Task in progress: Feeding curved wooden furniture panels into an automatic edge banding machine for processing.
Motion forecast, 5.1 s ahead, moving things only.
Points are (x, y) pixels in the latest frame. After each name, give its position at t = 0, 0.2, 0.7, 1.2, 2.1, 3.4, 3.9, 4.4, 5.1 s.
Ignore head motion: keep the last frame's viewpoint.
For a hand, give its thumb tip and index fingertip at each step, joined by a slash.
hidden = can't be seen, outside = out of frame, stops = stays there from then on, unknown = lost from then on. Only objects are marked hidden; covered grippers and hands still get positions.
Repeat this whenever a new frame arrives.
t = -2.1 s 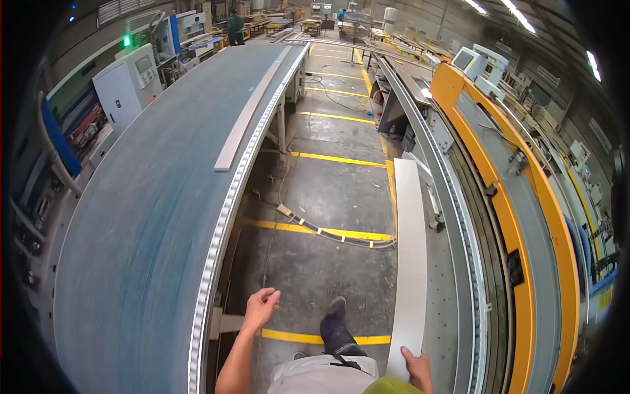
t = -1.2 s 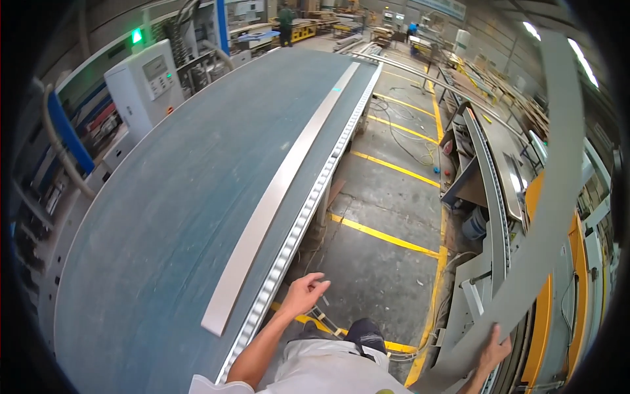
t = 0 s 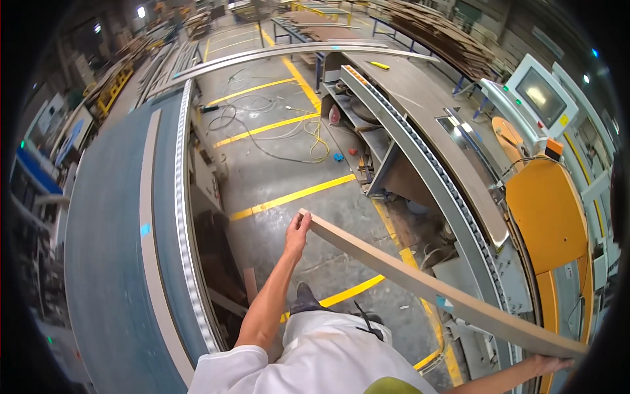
long beige wooden panel with blue sticker: (468, 308) (465, 309) (452, 316) (410, 318) (373, 258) (415, 230) (407, 246) (417, 257) (446, 287)
left hand: (307, 216)/(307, 213) (322, 188)/(319, 182) (381, 126)/(382, 118) (457, 142)/(452, 140) (458, 163)/(458, 155) (462, 195)/(468, 183) (463, 199)/(469, 187) (470, 211)/(477, 199) (483, 240)/(491, 228)
right hand: (570, 354)/(572, 345) (550, 381)/(557, 361) outside outside (256, 334)/(255, 335) (391, 261)/(376, 276) (366, 288)/(350, 306) (374, 300)/(360, 317) (414, 316)/(398, 322)

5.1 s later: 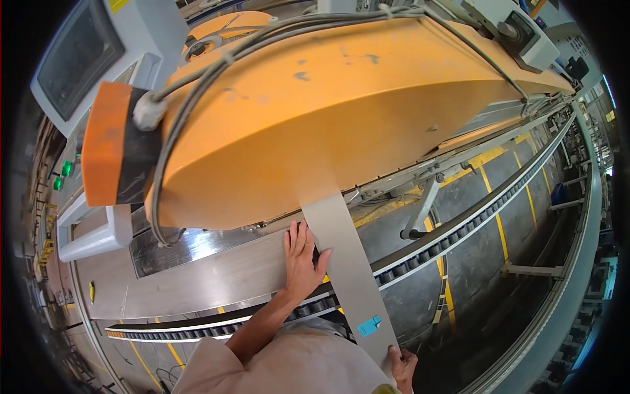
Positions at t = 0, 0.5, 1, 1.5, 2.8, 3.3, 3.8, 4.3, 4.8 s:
long beige wooden panel with blue sticker: (378, 345) (417, 329) (446, 311) (471, 288) (512, 255) (522, 244) (532, 234) (536, 225) (541, 215)
left hand: (327, 252)/(310, 230) (369, 232)/(354, 207) (402, 213)/(388, 189) (426, 193)/(414, 172) (475, 157)/(464, 149) (487, 160)/(478, 150) (500, 159)/(494, 151) (506, 151)/(500, 148) (513, 143)/(509, 141)
right hand: (392, 349)/(392, 357) (423, 329)/(424, 341) (451, 309)/(452, 320) (475, 288)/(475, 295) (506, 295)/(525, 277) (518, 280)/(534, 263) (528, 267)/(540, 252) (536, 256)/(546, 241) (542, 243)/(551, 231)

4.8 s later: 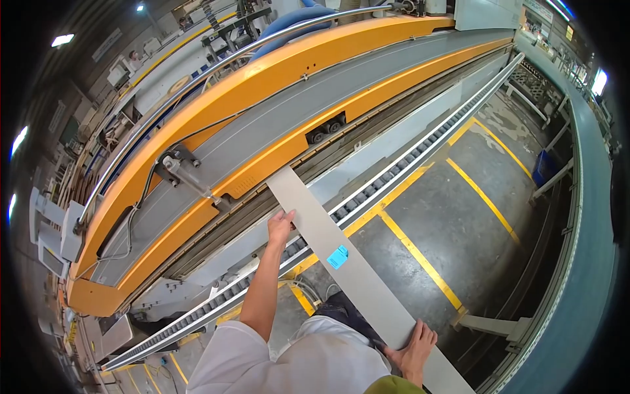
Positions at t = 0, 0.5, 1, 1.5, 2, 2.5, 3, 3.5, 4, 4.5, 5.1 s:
long beige wooden panel with blue sticker: (377, 304) (406, 278) (434, 252) (454, 233) (461, 227) (473, 209) (488, 190) (500, 173) (508, 160) (508, 150) (515, 133)
left hand: (293, 210)/(294, 209) (321, 192)/(320, 194) (350, 177)/(348, 180) (367, 162)/(365, 165) (371, 147)/(369, 152) (390, 135)/(378, 131) (409, 127)/(400, 121) (428, 119)/(416, 116) (440, 109)/(428, 108) (446, 104)/(437, 104) (463, 96)/(451, 93)
right hand: (387, 347)/(420, 321) (416, 326)/(447, 297) (445, 304)/(473, 273) (466, 277)/(488, 249) (474, 250)/(493, 228) (487, 227)/(502, 207) (500, 209)/(512, 191) (513, 195)/(522, 179) (520, 178)/(528, 164) (524, 168)/(529, 154) (531, 159)/(536, 145)

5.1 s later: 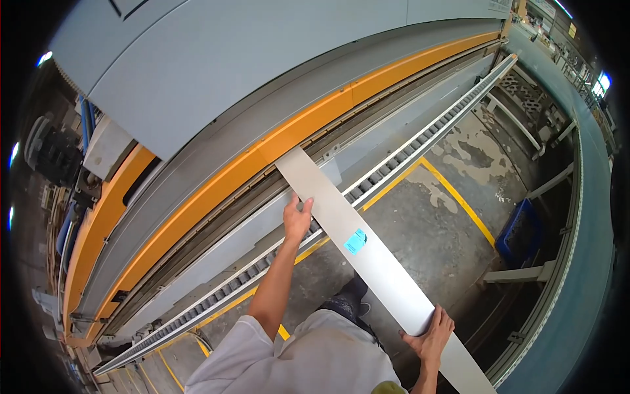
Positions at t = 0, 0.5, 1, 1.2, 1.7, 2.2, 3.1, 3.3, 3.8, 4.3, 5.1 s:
long beige wooden panel with blue sticker: (392, 286) (423, 261) (446, 237) (453, 228) (460, 214) (473, 196) (498, 163) (502, 158) (501, 152) (502, 144) (516, 127)
left hand: (310, 201)/(295, 192) (343, 186)/(324, 179) (366, 168)/(348, 162) (371, 160)/(355, 154) (378, 142)/(369, 138) (396, 126)/(387, 125) (429, 109)/(417, 104) (435, 105)/(423, 101) (437, 98)/(428, 96) (437, 88)/(430, 88) (459, 81)/(450, 77)
right hand: (405, 335)/(438, 307) (434, 313)/(464, 283) (457, 289)/(484, 259) (464, 279)/(489, 249) (475, 251)/(495, 225) (490, 227)/(506, 203) (512, 196)/(522, 178) (515, 187)/(524, 170) (519, 171)/(525, 157) (522, 156)/(528, 144) (530, 141)/(534, 132)

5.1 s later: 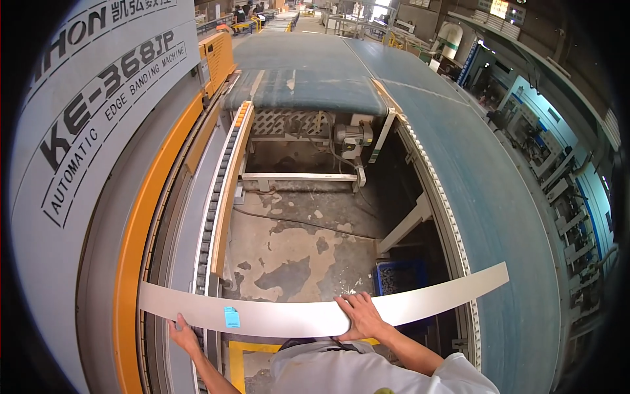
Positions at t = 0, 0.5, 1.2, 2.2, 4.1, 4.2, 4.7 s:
long beige wooden panel with blue sticker: (300, 320) (302, 283) (295, 245) (295, 201) (297, 124) (299, 118) (301, 109)
left hand: (178, 315)/(167, 314) (182, 282)/(173, 283) (187, 246)/(177, 246) (187, 199)/(182, 204) (226, 132)/(215, 137) (236, 125)/(223, 130) (249, 134)/(237, 138)
right hand: (337, 337)/(337, 299) (338, 300)/(337, 263) (333, 257)/(332, 223) (323, 197)/(323, 168) (339, 132)/(333, 114) (337, 127)/(332, 111) (333, 113)/(330, 99)

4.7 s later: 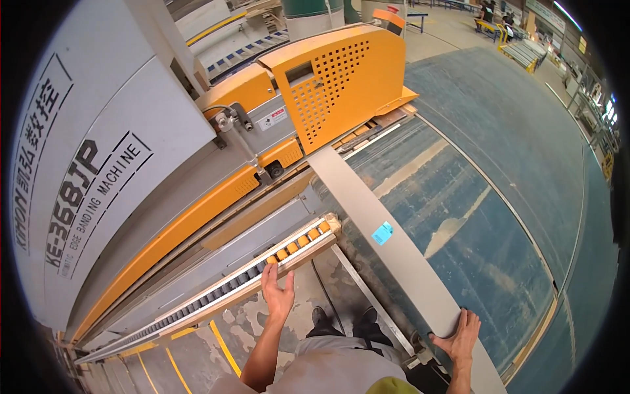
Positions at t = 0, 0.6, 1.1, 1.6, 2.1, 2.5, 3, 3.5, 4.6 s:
long beige wooden panel with blue sticker: (420, 281) (440, 245) (463, 274) (473, 327) (436, 344) (406, 360) (297, 385) (223, 393) outside
left hand: (292, 274)/(276, 264) (303, 295)/(286, 285) (308, 298)/(294, 289) (354, 233)/(342, 226) (305, 256)/(271, 250) (255, 288)/(226, 287) (186, 348)/(194, 352) outside outside
right hand: (432, 338)/(463, 311) (438, 278)/(464, 251) (461, 306)/(482, 278) (471, 354)/(493, 320) (461, 350)/(465, 340) (441, 352)/(458, 351) (352, 377)/(381, 361) (240, 379)/(249, 353) outside/(148, 393)

